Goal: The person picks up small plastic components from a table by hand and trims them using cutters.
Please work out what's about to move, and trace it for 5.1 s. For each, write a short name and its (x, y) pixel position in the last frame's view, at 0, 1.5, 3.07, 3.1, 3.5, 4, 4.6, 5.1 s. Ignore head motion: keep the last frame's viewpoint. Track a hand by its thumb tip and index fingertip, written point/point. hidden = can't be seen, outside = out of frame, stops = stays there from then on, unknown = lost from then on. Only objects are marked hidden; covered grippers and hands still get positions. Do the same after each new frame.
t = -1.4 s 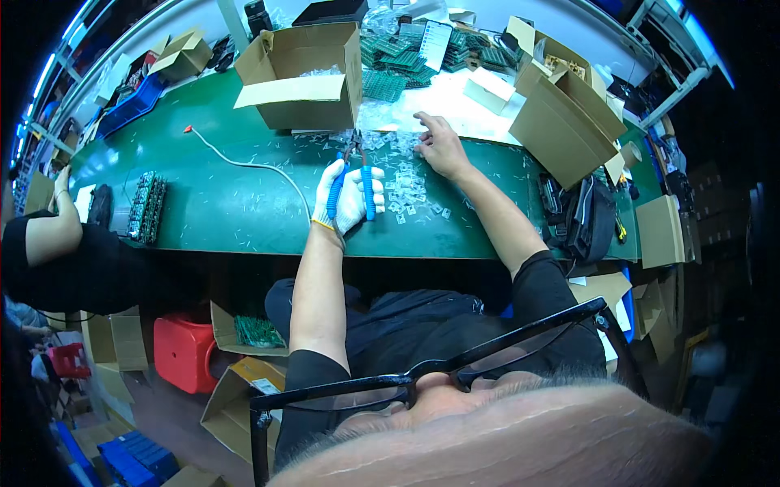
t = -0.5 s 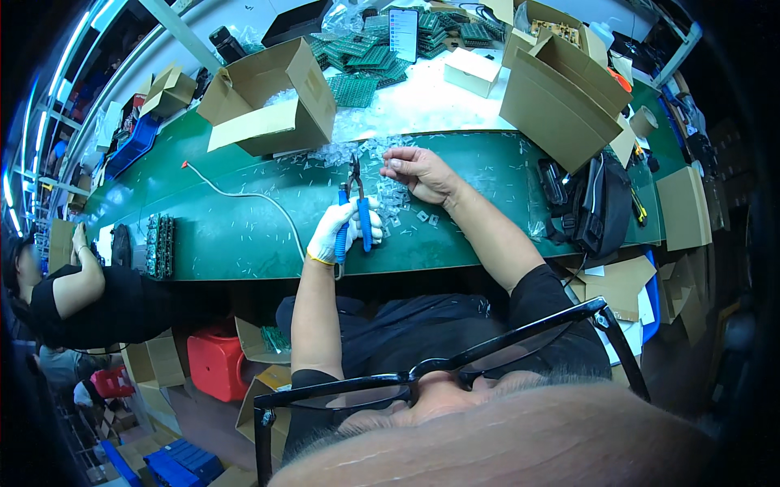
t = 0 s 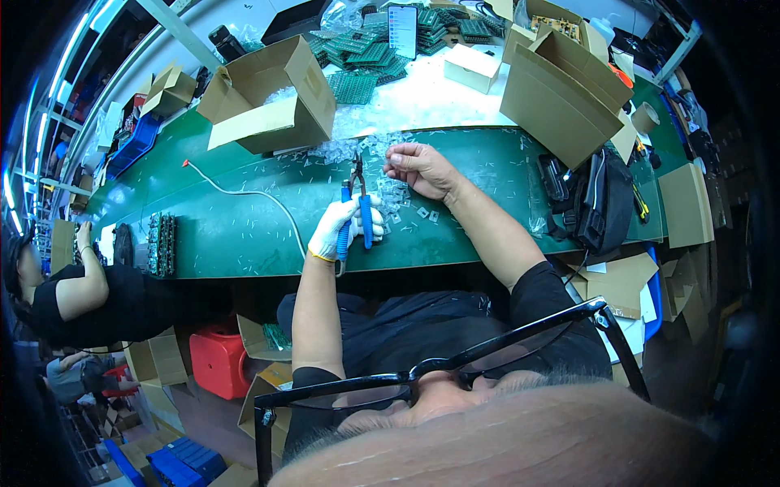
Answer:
blue-handled cutters: (356, 197) (338, 195) (368, 199) (368, 199) (360, 195) (358, 193) (365, 196) (368, 199)
left hand: (354, 199)/(378, 201) (329, 199)/(363, 196) (372, 203)/(385, 208) (372, 203)/(385, 208) (370, 204)/(378, 207) (357, 201)/(377, 202) (366, 201)/(383, 207) (373, 204)/(382, 209)
right hand: (392, 158)/(386, 154) (403, 190)/(394, 174) (386, 159)/(386, 155) (386, 160)/(386, 155) (393, 165)/(393, 158) (402, 154)/(397, 137) (394, 154)/(385, 146) (387, 160)/(384, 153)

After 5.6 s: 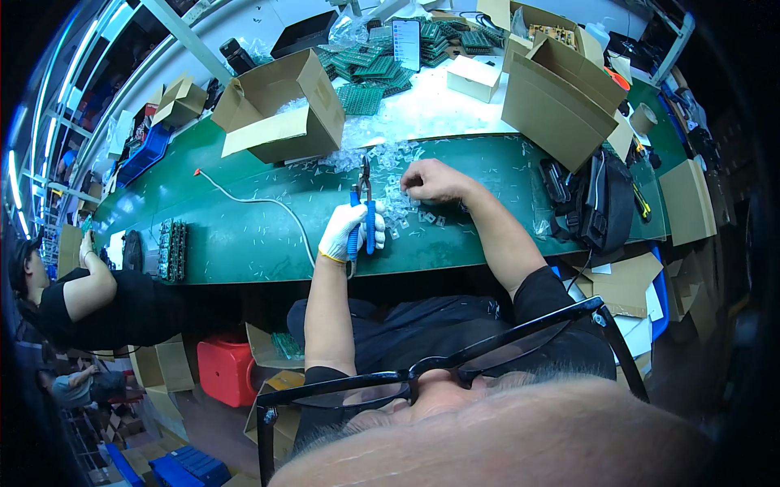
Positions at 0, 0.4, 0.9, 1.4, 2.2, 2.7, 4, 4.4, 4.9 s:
blue-handled cutters: (362, 201) (366, 200) (372, 199) (378, 201) (380, 206) (365, 199) stops
left hand: (363, 206)/(381, 207) (366, 205)/(386, 207) (376, 202)/(391, 208) (378, 204)/(393, 212) (387, 213)/(391, 218) (365, 204)/(385, 205) (355, 203)/(384, 203) stops
right hand: (411, 190)/(405, 184) (413, 157)/(412, 153) (408, 162)/(410, 155) (393, 165)/(391, 162) (401, 167)/(400, 146) (396, 167)/(388, 149) (398, 172)/(391, 162) (397, 179)/(387, 169) (404, 168)/(397, 158)

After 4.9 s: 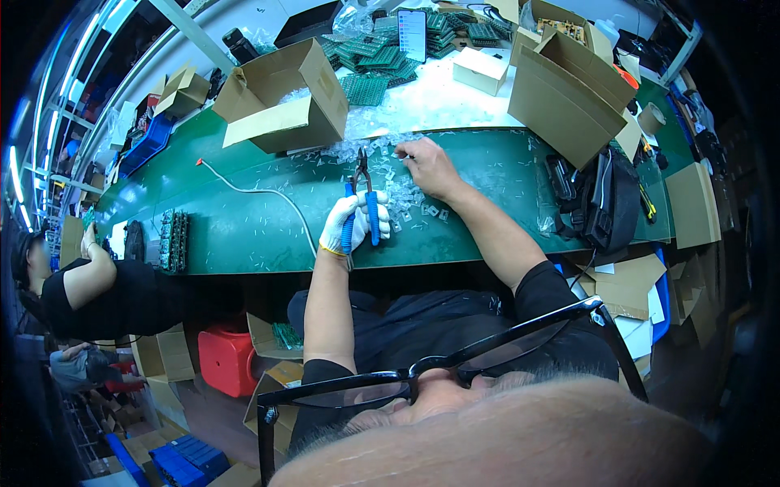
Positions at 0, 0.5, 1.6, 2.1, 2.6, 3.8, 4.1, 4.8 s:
blue-handled cutters: (361, 192) (361, 192) (376, 194) (379, 195) (376, 198) (354, 188) stops
left hand: (353, 197)/(386, 196) (354, 198)/(385, 196) (377, 196)/(393, 203) (378, 197)/(395, 205) (383, 205)/(390, 206) (342, 191)/(379, 191) stops
right hand: (406, 160)/(399, 151) (400, 172)/(389, 163) (401, 154)/(397, 146) (394, 160)/(393, 151) (395, 163)/(395, 155) (395, 167)/(391, 161) (396, 188)/(390, 182) (405, 144)/(404, 139)

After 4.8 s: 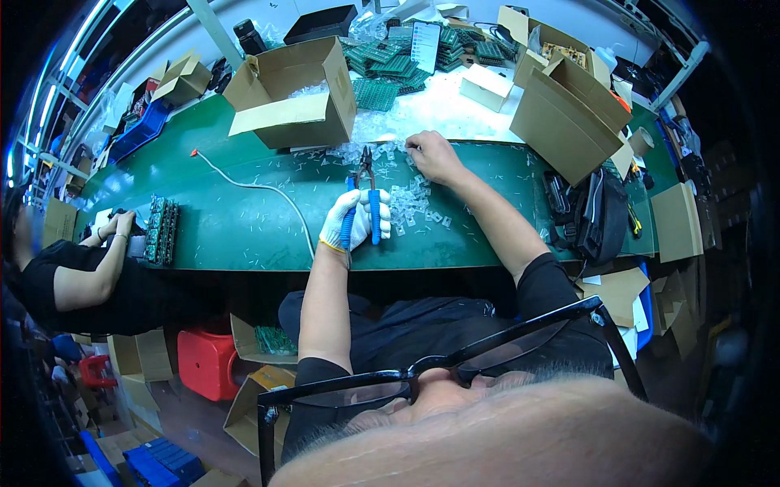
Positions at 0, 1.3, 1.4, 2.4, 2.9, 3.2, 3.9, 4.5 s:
blue-handled cutters: (363, 189) (381, 197) (382, 197) (365, 193) (365, 193) (366, 192) (382, 197) (385, 203)
small clear plastic component: hidden hidden hidden hidden hidden (410, 149) (398, 156) (402, 164)
left hand: (354, 193)/(384, 197) (379, 201)/(397, 208) (380, 201)/(399, 208) (358, 199)/(386, 199) (357, 199)/(388, 199) (356, 198)/(387, 200) (382, 202)/(396, 210) (391, 207)/(398, 213)
right hand: (410, 151)/(408, 146) (400, 161)/(396, 160) (402, 160)/(398, 158) (409, 172)/(408, 166) (408, 161)/(407, 151) (409, 150)/(406, 156) (403, 159)/(396, 155) (405, 163)/(403, 161)

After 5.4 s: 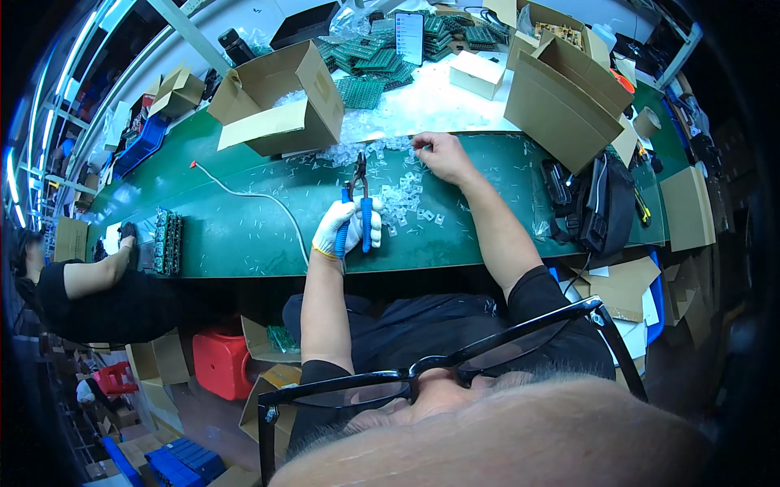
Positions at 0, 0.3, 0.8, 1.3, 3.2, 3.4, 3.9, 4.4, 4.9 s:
blue-handled cutters: (357, 197) (360, 195) (359, 196) (361, 197) (364, 195) (360, 195) (362, 195) (375, 197) (376, 198)
left hand: (351, 205)/(380, 200) (352, 205)/(383, 200) (351, 206)/(382, 201) (353, 206)/(383, 200) (367, 203)/(384, 207) (355, 202)/(381, 203) (354, 203)/(383, 199) (374, 202)/(392, 209) (375, 203)/(392, 210)
right hand: (418, 150)/(416, 143) (416, 159)/(410, 150) (415, 160)/(412, 157) (418, 156)/(410, 149) (400, 169)/(399, 164) (401, 179)/(400, 174) (419, 149)/(415, 144) (405, 151)/(397, 146) (396, 158)/(397, 156)

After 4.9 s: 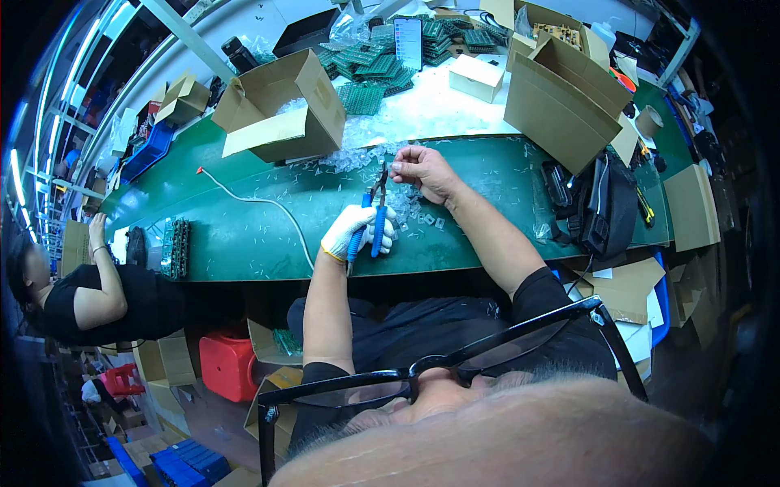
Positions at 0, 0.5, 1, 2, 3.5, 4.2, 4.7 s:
small clear plastic component: hidden hidden hidden hidden (410, 145) (392, 158) (389, 165)
left hand: (374, 208)/(391, 215) (381, 213)/(392, 219) (382, 217)/(388, 223) (354, 211)/(382, 207) (358, 213)/(383, 208) (371, 210)/(391, 214) (375, 210)/(392, 215)
right hand: (394, 164)/(395, 162) (395, 167)/(399, 165) (402, 172)/(405, 169) (419, 148)/(418, 142) (411, 147)/(413, 142) (397, 157)/(391, 153) (393, 164)/(393, 163)

